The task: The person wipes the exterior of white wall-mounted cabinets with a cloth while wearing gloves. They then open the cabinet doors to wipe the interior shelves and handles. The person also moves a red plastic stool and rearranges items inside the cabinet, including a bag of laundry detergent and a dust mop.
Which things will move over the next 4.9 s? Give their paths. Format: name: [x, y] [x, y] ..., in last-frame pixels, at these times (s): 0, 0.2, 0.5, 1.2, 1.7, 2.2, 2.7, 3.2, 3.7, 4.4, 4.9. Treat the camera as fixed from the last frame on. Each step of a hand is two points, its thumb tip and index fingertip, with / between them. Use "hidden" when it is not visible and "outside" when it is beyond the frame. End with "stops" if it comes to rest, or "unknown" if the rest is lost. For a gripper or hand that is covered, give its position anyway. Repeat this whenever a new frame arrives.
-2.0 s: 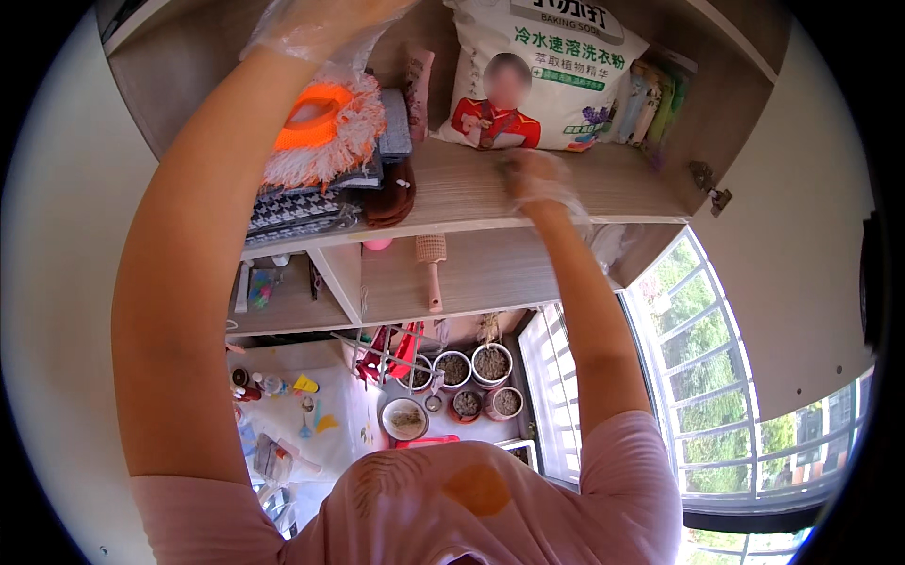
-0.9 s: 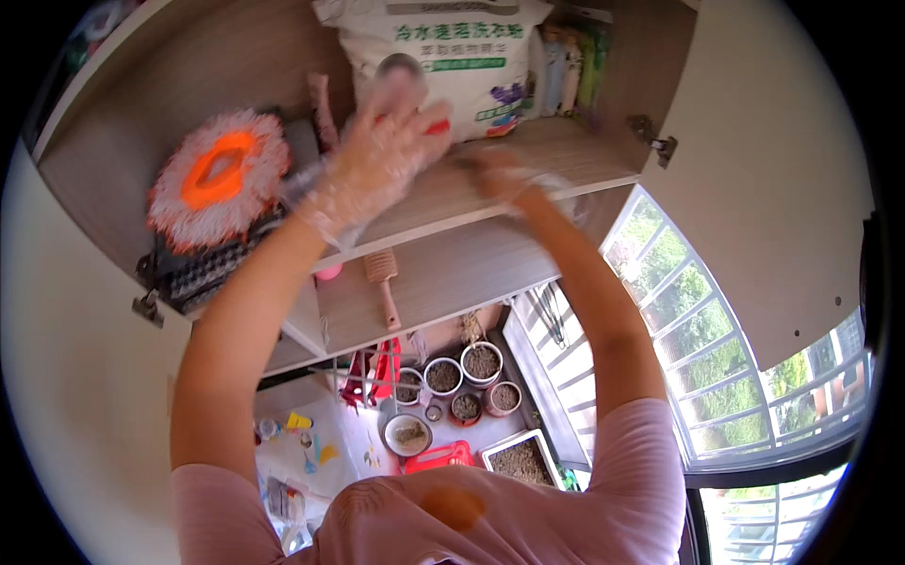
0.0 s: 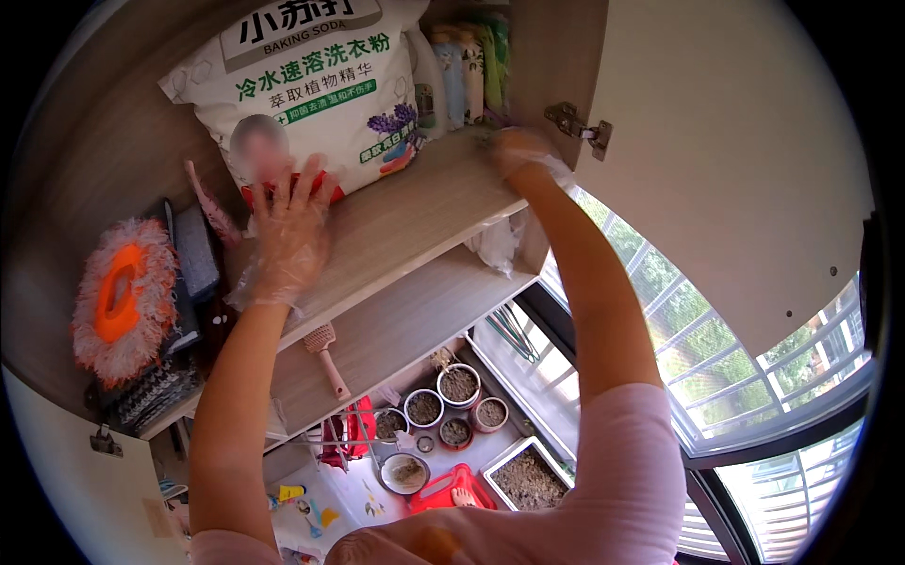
small green wiping cloth: [495, 143] [520, 137] [552, 146] hidden hidden [532, 150] [470, 181] [436, 170] [279, 299] stops
fluffy orange and white mop head: [124, 297] [124, 297] [124, 297] [124, 297] [124, 297] [124, 297] [124, 297] [124, 297] [124, 297] [94, 155] [96, 303]
gray towel with white underside: [181, 322] [181, 322] [181, 322] [181, 322] [181, 322] [181, 322] [181, 322] [181, 322] [181, 322] [181, 322] [102, 313]
left hand: [316, 227]/[332, 171] [316, 229]/[330, 171] [315, 227]/[334, 170] [316, 220]/[333, 176] [317, 228]/[330, 178] [318, 223]/[330, 177] [329, 239]/[336, 203] [329, 466]/[330, 456] [313, 503]/[313, 494] [276, 559]/[272, 553] [288, 564]/[283, 558]
right hand: [502, 148]/[506, 143] [519, 151]/[524, 144] [546, 163]/[547, 156] [548, 121]/[553, 109] [542, 151]/[545, 147] [542, 135]/[532, 137] [477, 153]/[466, 155] [441, 181]/[439, 154] [294, 269]/[282, 225] [103, 175]/[118, 129] [128, 318]/[112, 276]

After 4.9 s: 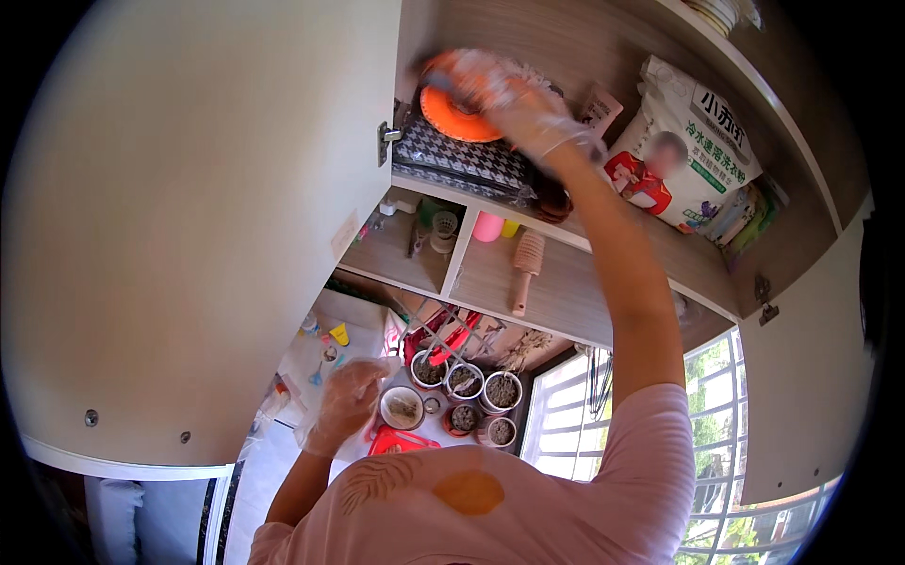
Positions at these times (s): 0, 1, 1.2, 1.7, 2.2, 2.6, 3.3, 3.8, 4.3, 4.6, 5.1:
fluffy orange and white mop head: [484, 79] [471, 365] [454, 377] [587, 85] [507, 99] stops
gray towel with white underside: [455, 85] [389, 359] [394, 325] [425, 372] [418, 369] [450, 368] [442, 375] [476, 360] [493, 366] [495, 359] [494, 379]
left hand: [373, 380]/[384, 371] [382, 340]/[418, 330] [385, 372]/[414, 354] [379, 399]/[411, 368] [378, 379]/[407, 353] [467, 387]/[465, 347] [418, 361]/[417, 351] [346, 331]/[347, 318] [465, 371]/[476, 342] [486, 413]/[507, 384] [403, 338]/[413, 333]
right hand: [491, 115]/[500, 82] [508, 416]/[498, 389] [489, 436]/[475, 397] [557, 114]/[555, 69] [490, 334]/[469, 274] [461, 392]/[472, 345] [491, 383]/[490, 367] [622, 371]/[616, 356] [552, 372]/[547, 357] [526, 371]/[515, 351] [540, 386]/[540, 339]

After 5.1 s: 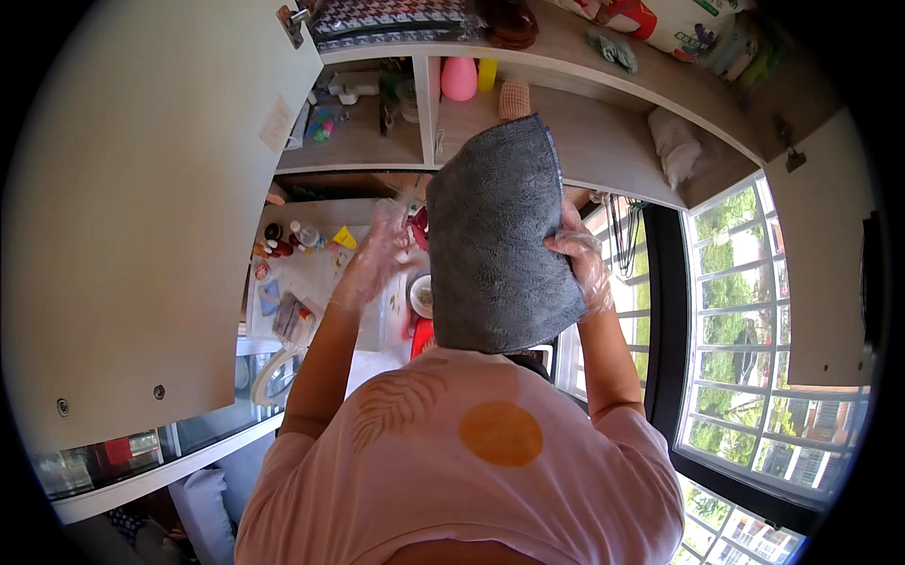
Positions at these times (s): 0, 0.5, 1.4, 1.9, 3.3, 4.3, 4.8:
gray towel with white underside: [498, 240] [468, 255] [697, 29] outside outside stops
folded brown cloth: [509, 24] [509, 24] [509, 24] [509, 24] [509, 24] [510, 8] [534, 27]
left hand: [386, 217]/[400, 210] [383, 245]/[405, 235] [334, 227]/[377, 206] [320, 237]/[350, 208] [416, 180]/[417, 162] outside outside
right hand: [548, 239]/[538, 184] [529, 239]/[538, 216] [706, 110]/[731, 78] outside [487, 53]/[497, 31] [519, 49]/[518, 32] [553, 77]/[558, 42]

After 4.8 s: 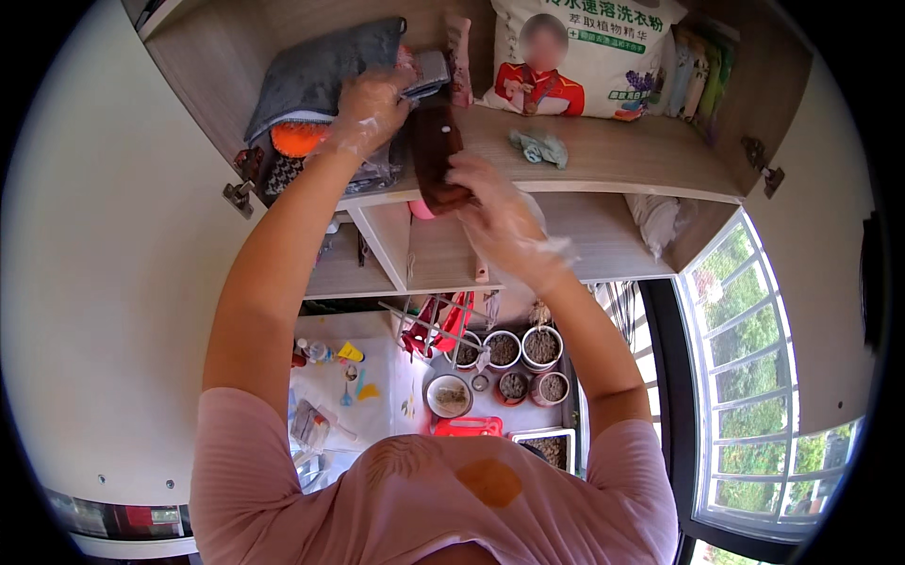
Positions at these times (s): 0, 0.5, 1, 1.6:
folded brown cloth: [440, 158] [544, 235] [479, 265] [441, 288]
left hand: [407, 98]/[415, 74] [481, 235]/[492, 145] [483, 259]/[480, 234] [450, 295]/[456, 272]
right hand: [466, 208]/[461, 170] [616, 183]/[603, 172] [536, 201]/[534, 191] [519, 287]/[519, 254]

